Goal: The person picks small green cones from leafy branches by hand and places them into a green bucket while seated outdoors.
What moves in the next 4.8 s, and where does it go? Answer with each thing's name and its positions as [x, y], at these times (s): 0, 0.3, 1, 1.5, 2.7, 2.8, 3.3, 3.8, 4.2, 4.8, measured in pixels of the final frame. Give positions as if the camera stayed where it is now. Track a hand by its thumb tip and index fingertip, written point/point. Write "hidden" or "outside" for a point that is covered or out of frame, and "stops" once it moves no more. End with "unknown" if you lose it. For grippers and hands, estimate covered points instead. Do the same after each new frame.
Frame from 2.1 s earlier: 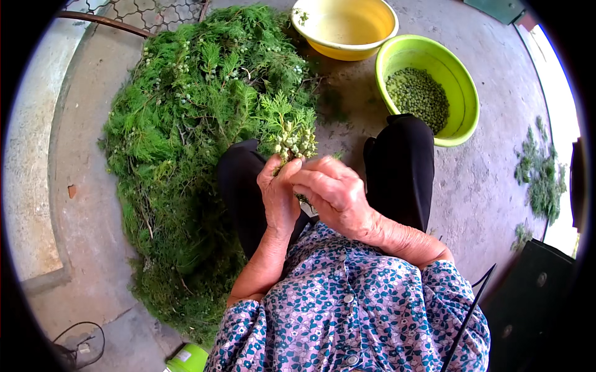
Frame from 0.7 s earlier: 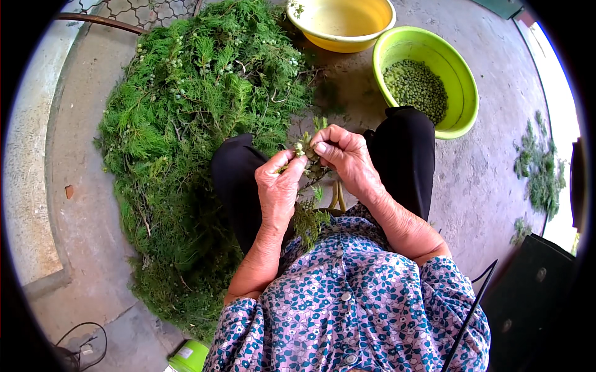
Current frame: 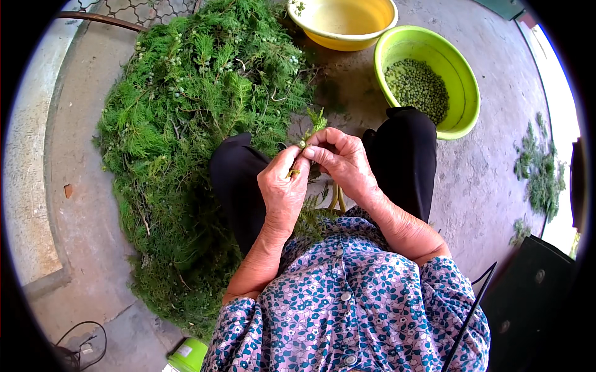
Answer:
right hand: [307, 151]/[309, 148] [316, 144]/[313, 150] [317, 144]/[314, 145] [336, 120]/[332, 126] [352, 118]/[345, 123] [336, 128]/[331, 128] [316, 145]/[318, 143] [321, 141]/[320, 139] [325, 140]/[321, 146] [311, 144]/[310, 134]

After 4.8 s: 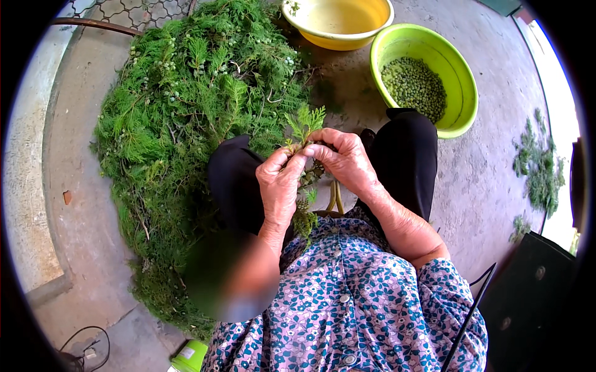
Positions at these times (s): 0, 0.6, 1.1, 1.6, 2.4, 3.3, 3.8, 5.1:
small cypress sprig with green cones: [305, 163] hidden hidden [274, 132] [305, 168] [304, 166] [308, 167] [297, 166]
left hand: [303, 153]/[304, 150] [114, 185]/[116, 179] [205, 272]/[206, 274] [258, 101]/[262, 104] [308, 163]/[313, 158] [307, 162]/[314, 156] [313, 162]/[315, 162] [289, 149]/[290, 150]
right hand: [307, 148]/[306, 137] [351, 123]/[347, 133] [360, 134]/[354, 137] [353, 131]/[347, 129] [313, 155]/[311, 146] [328, 139]/[322, 147] [319, 152]/[316, 154] [396, 95]/[393, 100]

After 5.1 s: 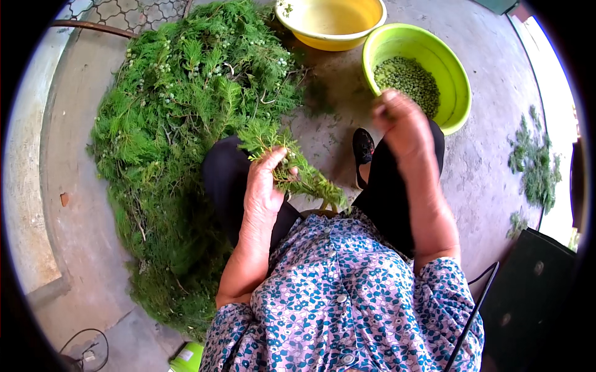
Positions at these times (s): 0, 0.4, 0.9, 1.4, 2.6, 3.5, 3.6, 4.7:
small cypress sprig with green cones: [290, 165] [287, 159] [278, 151] [293, 152] [300, 159] [286, 152] [287, 153] [565, 141]
left hand: [281, 148]/[282, 148] [277, 152]/[281, 147] [282, 144]/[288, 145] [300, 164]/[302, 155] [303, 159]/[310, 156] [277, 144]/[283, 143] [272, 142]/[279, 142] [240, 138]/[244, 131]
right hand: [388, 93]/[385, 97] [470, 79]/[476, 77] [297, 162]/[302, 144] [307, 147]/[304, 141] [325, 139]/[317, 143] [372, 101]/[366, 99] [395, 90]/[388, 84] [543, 144]/[541, 138]

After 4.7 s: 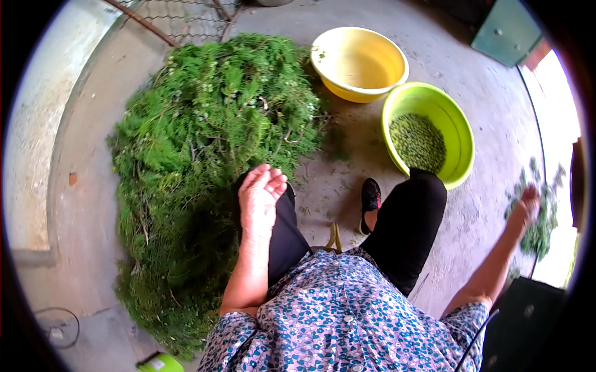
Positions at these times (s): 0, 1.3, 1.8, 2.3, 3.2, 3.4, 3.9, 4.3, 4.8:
large forked cypress branch: hidden hidden [214, 234] [193, 232] [208, 171] [221, 159] [250, 110] [331, 104] [309, 142]
left hand: [264, 172]/[268, 167] [226, 214]/[224, 210] [239, 243]/[231, 244] [186, 233]/[185, 235] [182, 183]/[171, 189] [205, 156]/[194, 159] [328, 177]/[326, 156] [298, 165]/[289, 147] [273, 139]/[271, 128]
right hand: [533, 190]/[531, 185] [350, 153]/[346, 148] [346, 156]/[343, 150] [346, 154]/[343, 149] [236, 166]/[242, 139] [255, 155]/[261, 145] [314, 118]/[308, 125] [357, 132]/[348, 134] [339, 181]/[332, 173]

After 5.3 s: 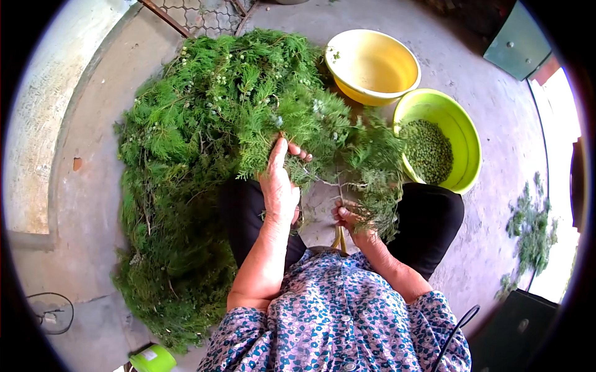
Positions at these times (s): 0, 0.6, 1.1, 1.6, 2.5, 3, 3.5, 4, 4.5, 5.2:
large forked cypress branch: [324, 153] [317, 183] [321, 187] [319, 192] [316, 202] [315, 200] [317, 202] [322, 196] [315, 162] [339, 167]
left hand: [282, 142]/[291, 141] [328, 174]/[325, 171] [339, 179]/[340, 182] [349, 187]/[344, 174] [349, 202]/[350, 197] [349, 205]/[351, 195] [347, 202]/[350, 194] [332, 174]/[325, 168] [316, 123]/[312, 132] [350, 174]/[326, 128]
right hand: [344, 208]/[339, 203] [344, 177]/[348, 169] [357, 174]/[351, 177] [359, 172]/[353, 176] [351, 200]/[352, 187] [354, 196]/[355, 185] [362, 199]/[361, 187] [440, 147]/[424, 144] [330, 190]/[321, 188] [336, 175]/[336, 167]

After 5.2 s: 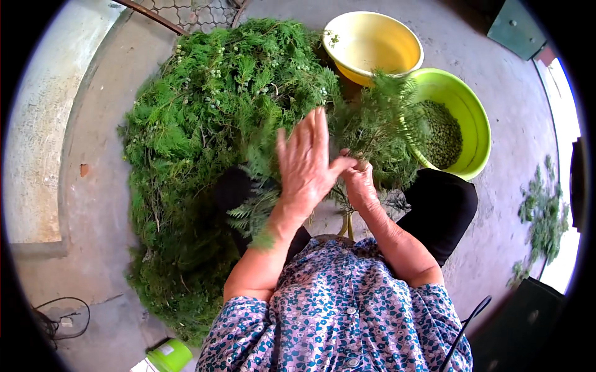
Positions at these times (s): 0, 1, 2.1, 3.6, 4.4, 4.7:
large forked cypress branch: [340, 153] [348, 148] [355, 149] [337, 162] [333, 171] [350, 168]
left hand: [349, 160]/[319, 114] [267, 173]/[262, 158] [277, 171]/[279, 164] [266, 126]/[270, 124] [277, 108]/[281, 106] [414, 58]/[397, 58]
right hand: [337, 162]/[337, 154] [367, 169]/[363, 154] [348, 169]/[348, 169] [347, 184]/[343, 180] [340, 193]/[344, 190] [345, 186]/[346, 183]

